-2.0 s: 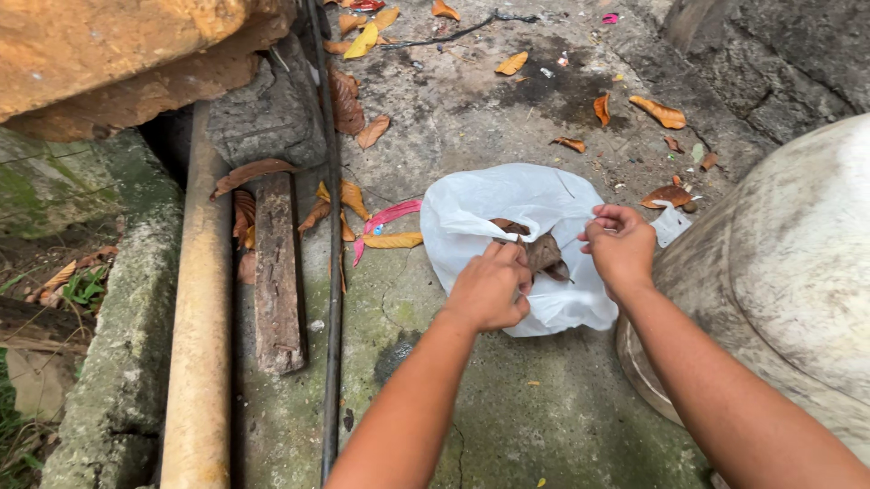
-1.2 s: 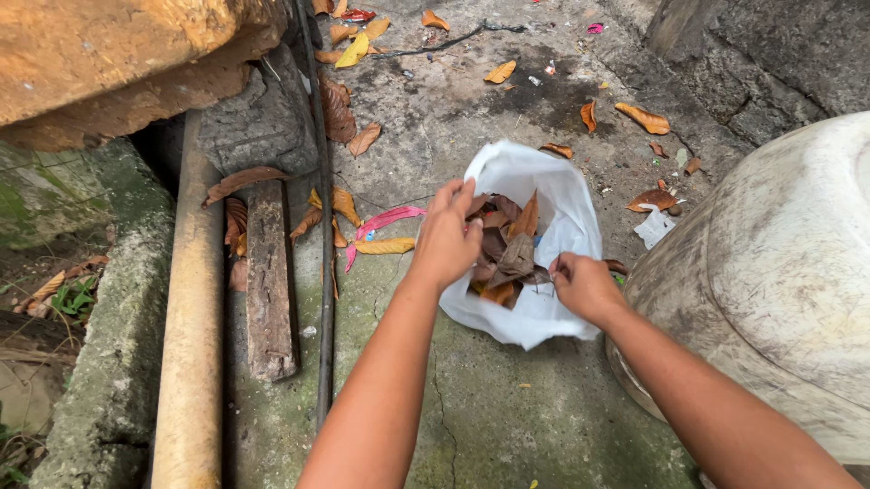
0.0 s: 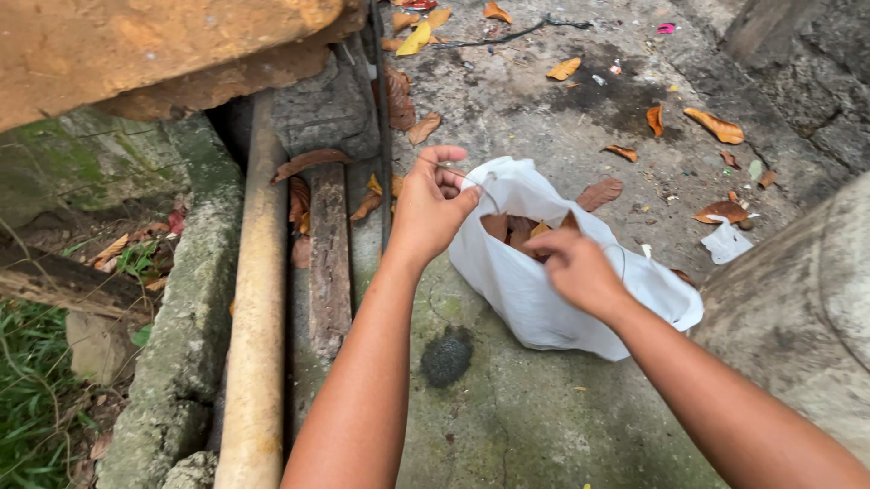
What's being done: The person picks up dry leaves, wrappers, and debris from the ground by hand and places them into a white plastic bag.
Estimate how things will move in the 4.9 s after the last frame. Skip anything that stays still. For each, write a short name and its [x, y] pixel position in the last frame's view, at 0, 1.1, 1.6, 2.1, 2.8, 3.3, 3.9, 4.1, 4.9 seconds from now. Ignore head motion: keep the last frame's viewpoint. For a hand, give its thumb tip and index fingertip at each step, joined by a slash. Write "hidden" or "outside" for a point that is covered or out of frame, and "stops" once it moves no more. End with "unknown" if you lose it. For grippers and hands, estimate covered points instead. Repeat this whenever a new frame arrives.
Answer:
white plastic bag: [551, 272] [438, 239] [443, 205] [470, 142] [519, 135] stops
left hand: [479, 189]/[465, 161] [302, 164]/[316, 175] [297, 146]/[310, 157] [408, 97]/[397, 88] [305, 171]/[303, 168] [302, 234]/[305, 243] [279, 229]/[290, 251] [279, 223]/[287, 248] unknown
right hand: [551, 270]/[523, 244] [487, 164]/[500, 175] [472, 154]/[498, 160] [538, 67]/[550, 67] [525, 76]/[526, 77] [444, 133]/[444, 134] [556, 0]/[551, 3] outside [580, 23]/[572, 29]

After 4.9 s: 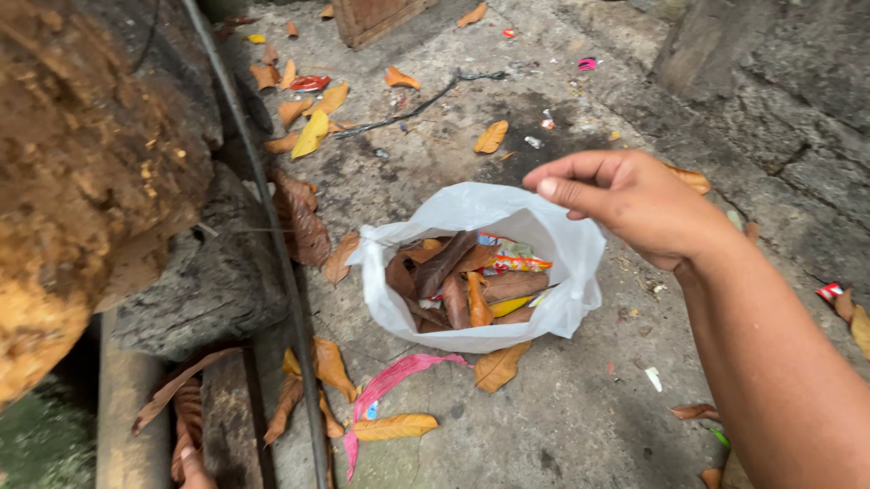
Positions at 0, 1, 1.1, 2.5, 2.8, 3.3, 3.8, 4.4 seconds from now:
broad golden-orange leaf: hidden [350, 394] [400, 392] [478, 303] stops
veined orange-tan oval leaf: [499, 365] [499, 365] [499, 365] [499, 365] [499, 365] [488, 308] [472, 224] [464, 260]
right hand: [547, 187]/[531, 182] [448, 315]/[434, 294] [446, 340]/[423, 309] [584, 332]/[584, 333] [533, 406]/[512, 398] [464, 395]/[452, 372] [536, 217]/[516, 207] [540, 213]/[531, 211]

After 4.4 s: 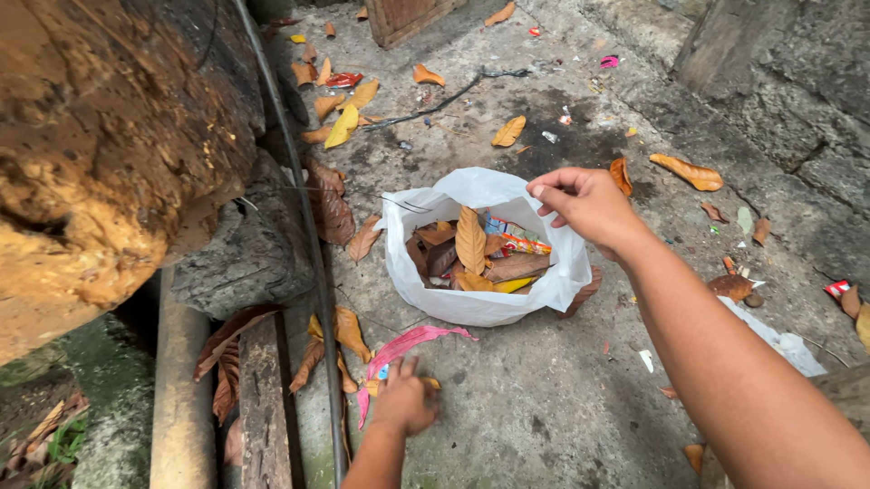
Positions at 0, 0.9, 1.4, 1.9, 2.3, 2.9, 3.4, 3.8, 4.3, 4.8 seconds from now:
long narrow yellow leaf: [402, 387] [491, 312] [454, 261] stops
pink plastic strip: [408, 340] [408, 340] [408, 340] [408, 340] [421, 325] [406, 359] [475, 171] [483, 256] stops
flat reddish-brown leaf: [583, 291] [583, 291] [583, 291] [583, 291] [583, 291] [583, 291] [583, 291] [583, 291] [583, 291] [606, 281]
left hand: [435, 404]/[427, 393] [479, 293]/[487, 287] [410, 250]/[425, 232] [406, 265]/[417, 249] [420, 274]/[422, 243] [394, 258]/[397, 235] [350, 238]/[379, 228] [359, 240]/[387, 225] [396, 244]/[402, 226] [383, 245]/[402, 231]
right hand: [538, 193]/[530, 192] [526, 201]/[523, 203] [524, 207]/[520, 208] [480, 377]/[476, 369] [470, 359]/[459, 341] [437, 327]/[449, 327] [560, 156]/[542, 164] [580, 203]/[582, 213] [597, 275]/[592, 272] [570, 278]/[575, 286]

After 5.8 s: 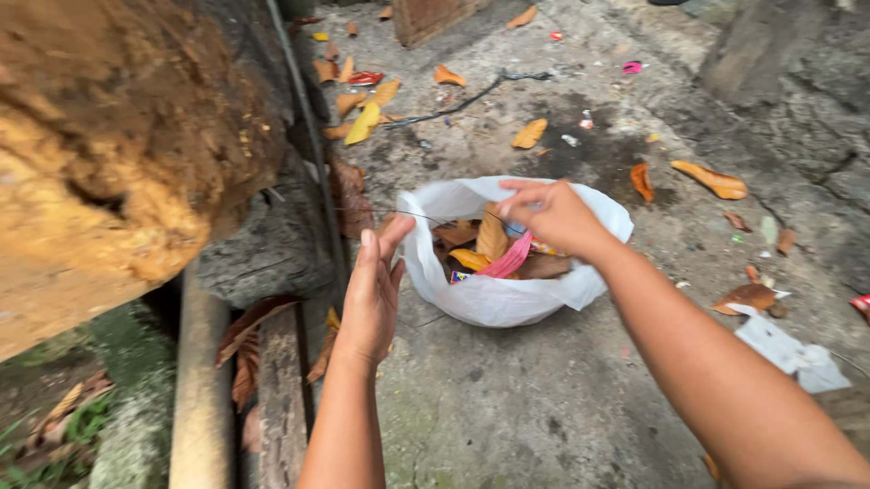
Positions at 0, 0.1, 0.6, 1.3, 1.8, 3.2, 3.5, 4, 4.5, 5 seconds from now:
wide orange leaf: [369, 310] [369, 310] [369, 310] [364, 263] [477, 114] hidden hidden hidden hidden hidden
small curled tan leaf: hidden hidden [363, 358] [363, 358] [363, 358] [371, 358] [387, 338] [426, 256] [503, 242] hidden
left hand: [362, 239]/[405, 225] [350, 257]/[393, 247] [381, 328]/[383, 344] [355, 283]/[366, 281] [451, 237]/[430, 199] [406, 367]/[395, 364] [393, 354]/[385, 359] [416, 279]/[420, 282] [399, 372]/[392, 364] [359, 418]/[355, 415]
right hand: [509, 211]/[500, 210] [521, 185]/[511, 185] [525, 213]/[516, 214] [511, 230]/[499, 229] [487, 185]/[487, 148] [444, 346]/[437, 337] [462, 333]/[455, 323] [446, 256]/[445, 228] [527, 213]/[532, 196] [522, 228]/[522, 219]

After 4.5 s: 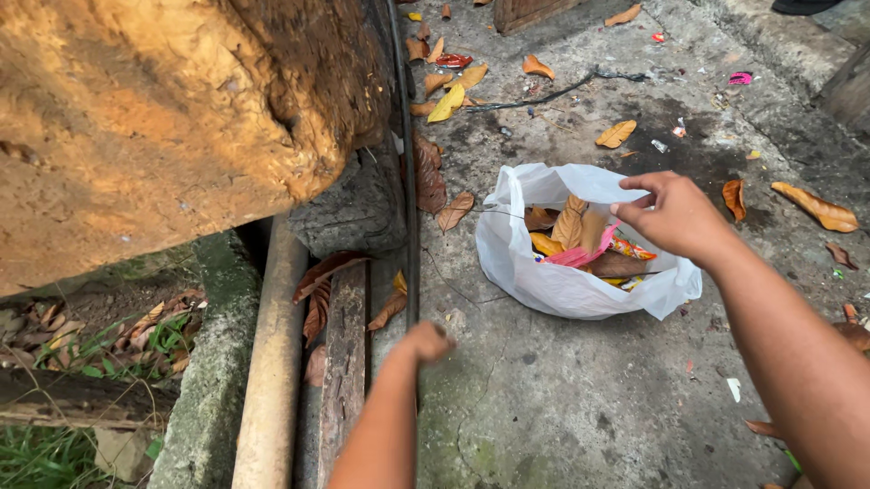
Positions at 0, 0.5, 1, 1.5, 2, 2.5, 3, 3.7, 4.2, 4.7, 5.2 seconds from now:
long slender tan leaf: hidden [415, 372] [415, 359] [507, 340] [599, 224] [591, 246] [583, 266] stops
curled orange-brown leaf: [389, 311] [389, 311] [389, 311] [389, 311] [389, 311] [389, 311] [389, 311] [451, 273] [588, 255] [609, 269] [615, 268]
left hand: [449, 345]/[442, 337] [402, 380]/[399, 378] [407, 377]/[407, 379] [489, 343]/[486, 339] [495, 255]/[488, 251] [415, 301]/[410, 294] [388, 352]/[383, 346] [409, 254]/[408, 255] [546, 244]/[552, 225] [391, 266]/[396, 269] [407, 288]/[397, 292]
right hand: [615, 208]/[622, 192] [608, 221]/[608, 214] [589, 228]/[589, 220] [596, 216]/[593, 205] [622, 230]/[617, 223] [556, 250]/[542, 249] [541, 319]/[526, 324] [541, 259]/[527, 247] [587, 243]/[573, 230] [582, 244]/[571, 245] [506, 304]/[491, 297]

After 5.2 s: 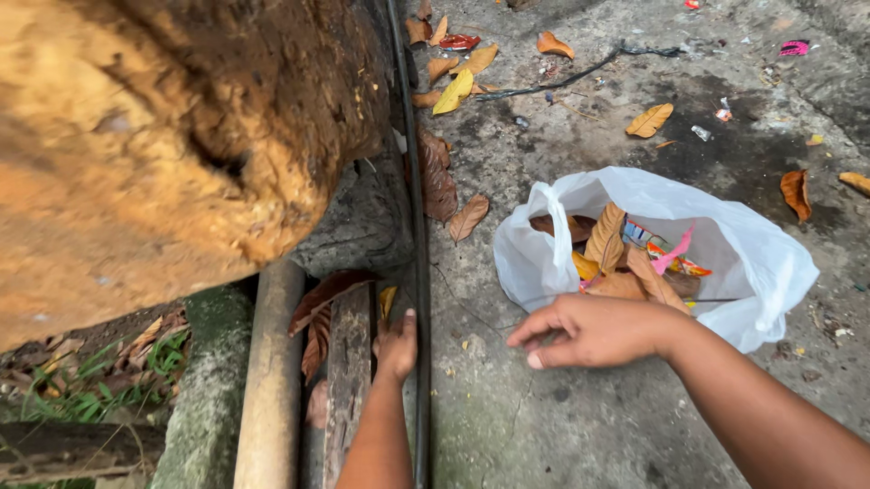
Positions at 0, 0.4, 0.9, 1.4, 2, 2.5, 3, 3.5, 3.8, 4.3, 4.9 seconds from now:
small yellow leaf: [387, 300] [392, 303] [403, 253] [687, 289] hidden hidden hidden hidden hidden hidden hidden
long curved red-brown leaf: [328, 295] [328, 295] [328, 295] [328, 295] [328, 295] [324, 300] [351, 282] [520, 195] [615, 257] [638, 317] [593, 317]
left hand: [412, 314]/[402, 315] [399, 303]/[381, 329] [356, 270]/[395, 272] [603, 271]/[576, 236] [416, 268]/[420, 256] [357, 330]/[338, 322] [375, 311]/[354, 303] [468, 296]/[476, 266] [618, 325]/[637, 301] [607, 283]/[615, 251] [320, 378]/[313, 378]
right hand: [535, 366]/[513, 348] [535, 358]/[507, 344] [570, 330]/[549, 334] [753, 149]/[745, 156] [576, 295]/[550, 284] [459, 361]/[447, 342] [466, 371]/[455, 351] [641, 280]/[611, 274] [813, 206]/[761, 207] [695, 241]/[677, 240] [434, 416]/[420, 399]

